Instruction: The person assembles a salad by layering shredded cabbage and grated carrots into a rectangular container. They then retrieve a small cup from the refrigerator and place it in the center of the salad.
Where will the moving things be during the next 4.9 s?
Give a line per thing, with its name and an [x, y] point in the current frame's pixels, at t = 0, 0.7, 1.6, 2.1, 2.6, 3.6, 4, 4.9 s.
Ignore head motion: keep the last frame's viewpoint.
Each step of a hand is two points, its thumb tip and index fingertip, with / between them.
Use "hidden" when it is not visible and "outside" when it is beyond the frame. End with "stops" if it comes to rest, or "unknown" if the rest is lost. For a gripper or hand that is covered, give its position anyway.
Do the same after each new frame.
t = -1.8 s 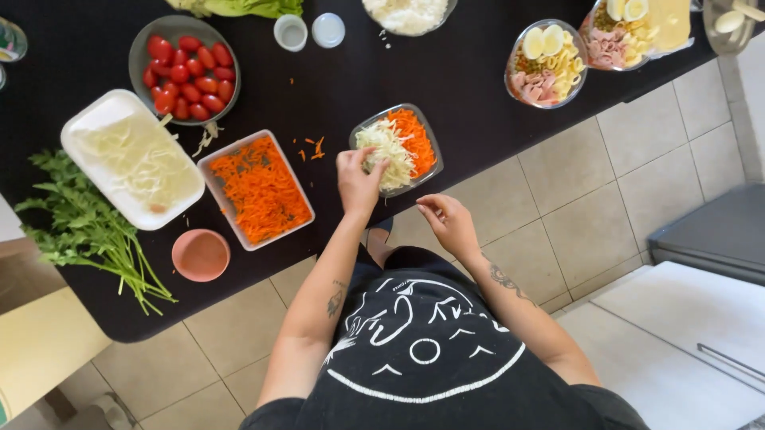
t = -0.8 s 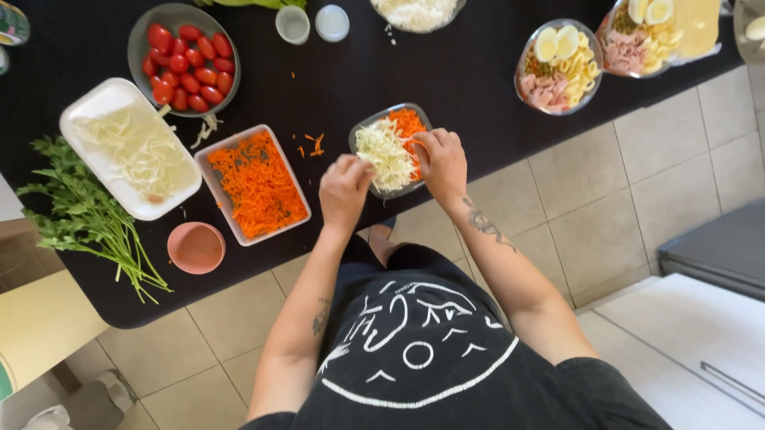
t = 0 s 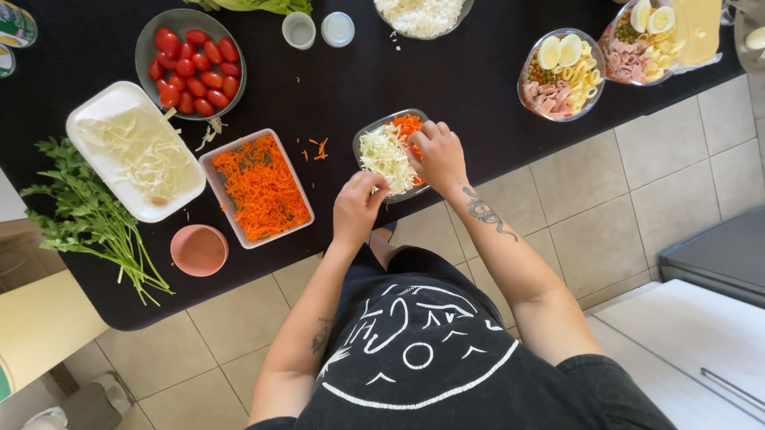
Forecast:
left hand: [392, 188]/[387, 187] [346, 176]/[339, 170] [345, 179]/[340, 176] [371, 170]/[382, 162] [379, 174]/[385, 169] [373, 159]/[404, 148] [367, 149]/[376, 130] [384, 170]/[379, 156]
right hand: [410, 151]/[414, 145] [402, 156]/[408, 154] [409, 186]/[414, 181] [411, 187]/[418, 176] [408, 184]/[411, 179] [429, 157]/[429, 149] [427, 153]/[436, 152] [427, 146]/[433, 145]

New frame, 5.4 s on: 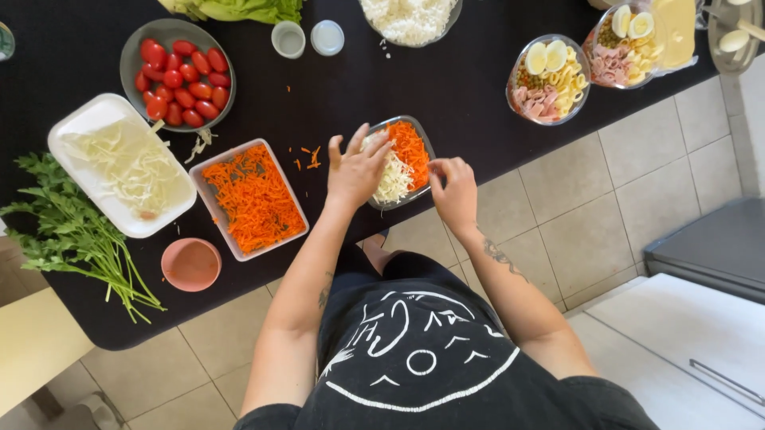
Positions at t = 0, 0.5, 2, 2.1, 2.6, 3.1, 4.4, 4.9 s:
clear rectangular salad container: [393, 161] [396, 160] [382, 164] [382, 164] [382, 164] [382, 164] [382, 164] [377, 159]
left hand: [384, 161]/[390, 146] [404, 166]/[418, 155] [275, 197]/[272, 186] [301, 185]/[298, 174] [360, 184]/[353, 177] [387, 188]/[391, 177] [344, 190]/[330, 165] [385, 173]/[373, 141]
right hand: [430, 174]/[428, 166] [423, 185]/[417, 168] [375, 191]/[371, 189] [397, 189]/[392, 188] [406, 188]/[407, 187] [403, 171]/[406, 168] [426, 169]/[424, 144] [421, 172]/[415, 152]

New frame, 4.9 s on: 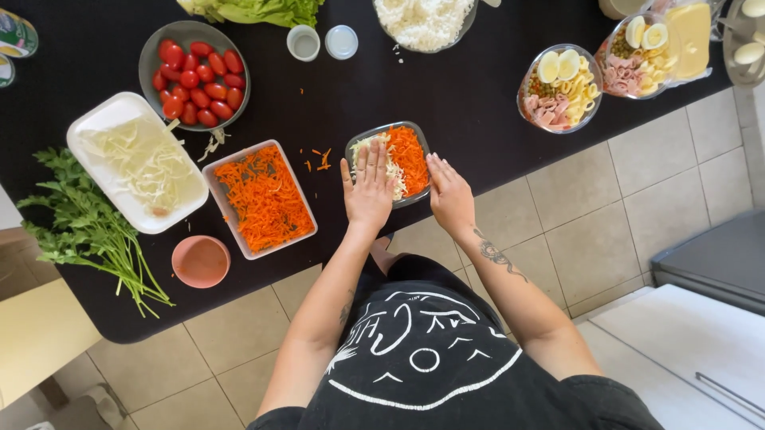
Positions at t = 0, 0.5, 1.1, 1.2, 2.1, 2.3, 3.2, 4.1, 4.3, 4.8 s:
left hand: [395, 178]/[384, 147] [392, 175]/[380, 143] [407, 181]/[412, 151] [407, 181]/[411, 150] [385, 176]/[377, 142] [387, 177]/[379, 146] [393, 194]/[380, 160] [393, 190]/[406, 170] [376, 193]/[380, 179] [205, 280]/[190, 274]
right hand: [431, 178]/[425, 158] [393, 182]/[402, 145] [399, 214]/[408, 175] [399, 213]/[408, 174] [390, 177]/[395, 142] [389, 175]/[393, 139] [419, 187]/[408, 173] [424, 181]/[415, 168] [404, 182]/[397, 173] [263, 232]/[239, 218]

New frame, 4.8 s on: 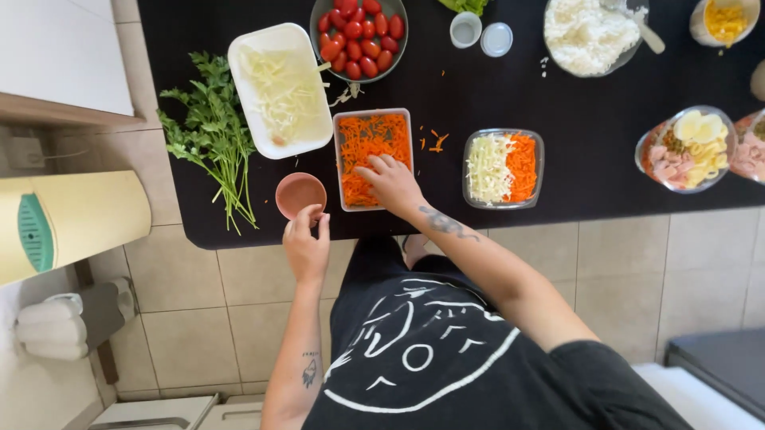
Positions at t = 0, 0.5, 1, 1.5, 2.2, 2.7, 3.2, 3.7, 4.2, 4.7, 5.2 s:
pinch of grated carrot: hidden [369, 180] [370, 178] [533, 159] [532, 172] hidden hidden hidden hidden hidden hidden
left hand: [326, 216]/[318, 207] [311, 189]/[307, 180] [346, 187]/[344, 175] [408, 195]/[409, 185] [523, 163]/[528, 159] [524, 184]/[530, 175] [529, 145]/[537, 145] [520, 184]/[537, 180] [507, 201]/[530, 187] [501, 176]/[506, 169] [515, 146]/[517, 150]
right hand: [372, 191]/[359, 171] [371, 186]/[363, 180] [374, 187]/[369, 174] [524, 165]/[537, 152] [528, 182]/[530, 169] [534, 191]/[534, 182] [543, 190]/[539, 174] [528, 212]/[533, 186] [525, 214]/[528, 188] [529, 176]/[533, 170] [544, 183]/[553, 164]

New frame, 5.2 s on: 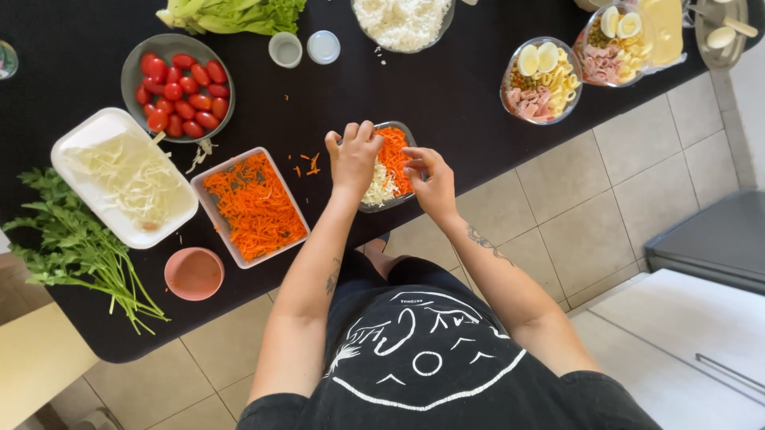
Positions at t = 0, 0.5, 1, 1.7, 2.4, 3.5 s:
left hand: [372, 143]/[375, 147] [405, 167]/[400, 164] [234, 243]/[220, 230] [313, 223]/[317, 207] [699, 207]/[707, 204] outside
right hand: [407, 170]/[403, 151] [412, 162]/[421, 151] [391, 219]/[402, 184] [461, 320]/[471, 312] [598, 308]/[588, 317] outside

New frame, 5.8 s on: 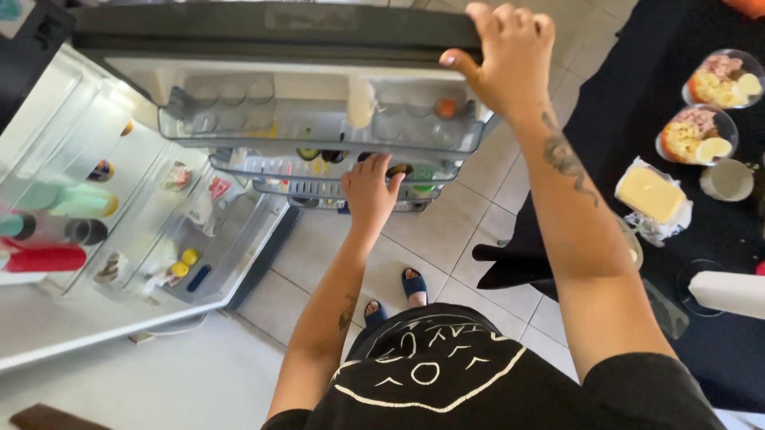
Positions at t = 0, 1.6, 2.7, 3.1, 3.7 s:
small lidded cup of dressing: [398, 174] [346, 317] outside outside outside
dark gray refrigerator door: [293, 102] [241, 211] stops
left hand: [401, 176]/[388, 169] [347, 304]/[327, 286] outside outside outside
right hand: [440, 61]/[472, 8] [454, 216]/[455, 207] outside outside outside

